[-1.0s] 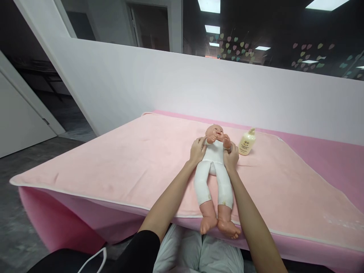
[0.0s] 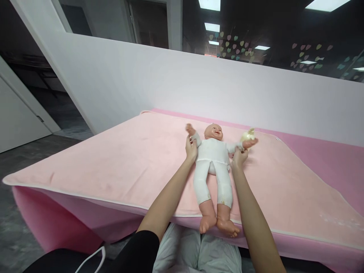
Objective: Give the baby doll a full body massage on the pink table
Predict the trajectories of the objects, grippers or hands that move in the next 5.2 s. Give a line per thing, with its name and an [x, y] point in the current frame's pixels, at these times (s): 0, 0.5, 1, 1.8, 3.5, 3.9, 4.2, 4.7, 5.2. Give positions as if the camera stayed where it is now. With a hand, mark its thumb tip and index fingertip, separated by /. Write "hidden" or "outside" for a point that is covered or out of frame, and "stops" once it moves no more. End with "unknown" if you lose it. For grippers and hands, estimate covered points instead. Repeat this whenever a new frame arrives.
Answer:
left hand: [195, 140]/[194, 134] [204, 144]/[205, 137] [186, 139]/[184, 136] [186, 141]/[183, 138] [184, 142]/[182, 139] [171, 143]/[156, 139] [189, 140]/[185, 131] [202, 147]/[206, 145] [198, 147]/[200, 149]

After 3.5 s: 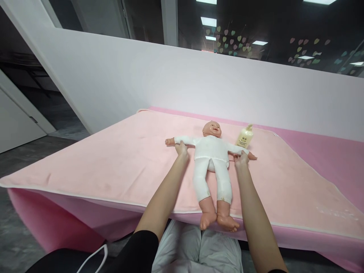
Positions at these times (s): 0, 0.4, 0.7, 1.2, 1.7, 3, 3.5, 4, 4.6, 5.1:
left hand: [182, 141]/[180, 138] [169, 141]/[153, 138] [187, 138]/[183, 129] [200, 145]/[204, 143] [196, 145]/[199, 147] [201, 138]/[200, 134] [205, 144]/[205, 137] [205, 143]/[205, 137] unknown
right hand: [241, 152]/[242, 151] [256, 155]/[265, 153] [238, 148]/[237, 144] [227, 151]/[223, 149] unknown

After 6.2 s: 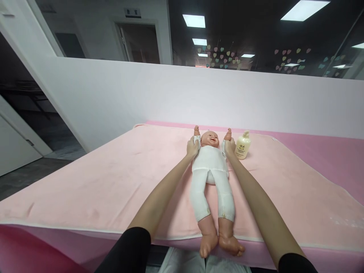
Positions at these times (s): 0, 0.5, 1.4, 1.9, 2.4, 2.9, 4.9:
left hand: [197, 139]/[198, 138] [198, 139]/[197, 134] [197, 140]/[195, 137] [195, 141]/[194, 138] [200, 147]/[200, 139] [192, 145]/[192, 142] [180, 150]/[177, 147]
right hand: [228, 137]/[226, 139] [226, 143]/[225, 141] [232, 136]/[229, 139] [230, 138]/[229, 141] [227, 146]/[230, 141] [228, 144]/[231, 139] [239, 154]/[248, 147]

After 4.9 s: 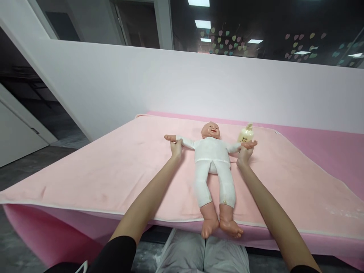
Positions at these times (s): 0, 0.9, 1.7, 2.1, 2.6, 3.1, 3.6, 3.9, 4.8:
left hand: [182, 141]/[178, 138] [204, 157]/[209, 158] [201, 157]/[205, 157] [201, 157]/[206, 157] [209, 167]/[214, 168] [217, 226]/[213, 212] [217, 223]/[209, 209] [205, 217]/[198, 194] [193, 188]/[190, 173]
right hand: [241, 146]/[250, 139] [229, 154]/[225, 151] [230, 155]/[226, 153] [230, 155]/[226, 153] [231, 155]/[228, 156] unknown

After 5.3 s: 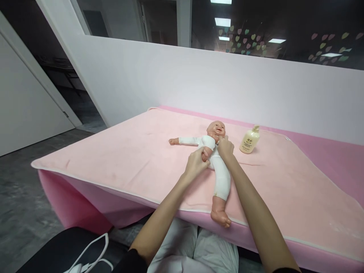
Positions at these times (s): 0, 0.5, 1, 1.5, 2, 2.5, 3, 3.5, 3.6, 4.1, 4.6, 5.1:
left hand: [205, 160]/[208, 155] [180, 182]/[177, 175] [210, 147]/[212, 144] [185, 179]/[178, 168] [215, 151]/[217, 145] [189, 167]/[181, 157] [207, 140]/[205, 133] [185, 158]/[177, 150] [197, 145]/[192, 137] [188, 150]/[183, 142] [191, 150]/[185, 139] [196, 148]/[191, 138]

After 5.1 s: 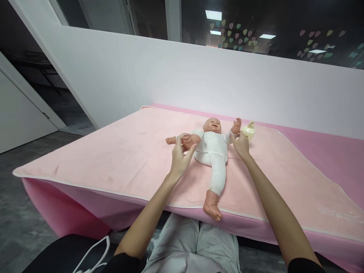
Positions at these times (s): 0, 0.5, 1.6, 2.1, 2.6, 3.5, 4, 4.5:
left hand: [195, 146]/[190, 137] [175, 191]/[172, 182] unknown
right hand: [230, 135]/[232, 135] [243, 149]/[248, 147] unknown

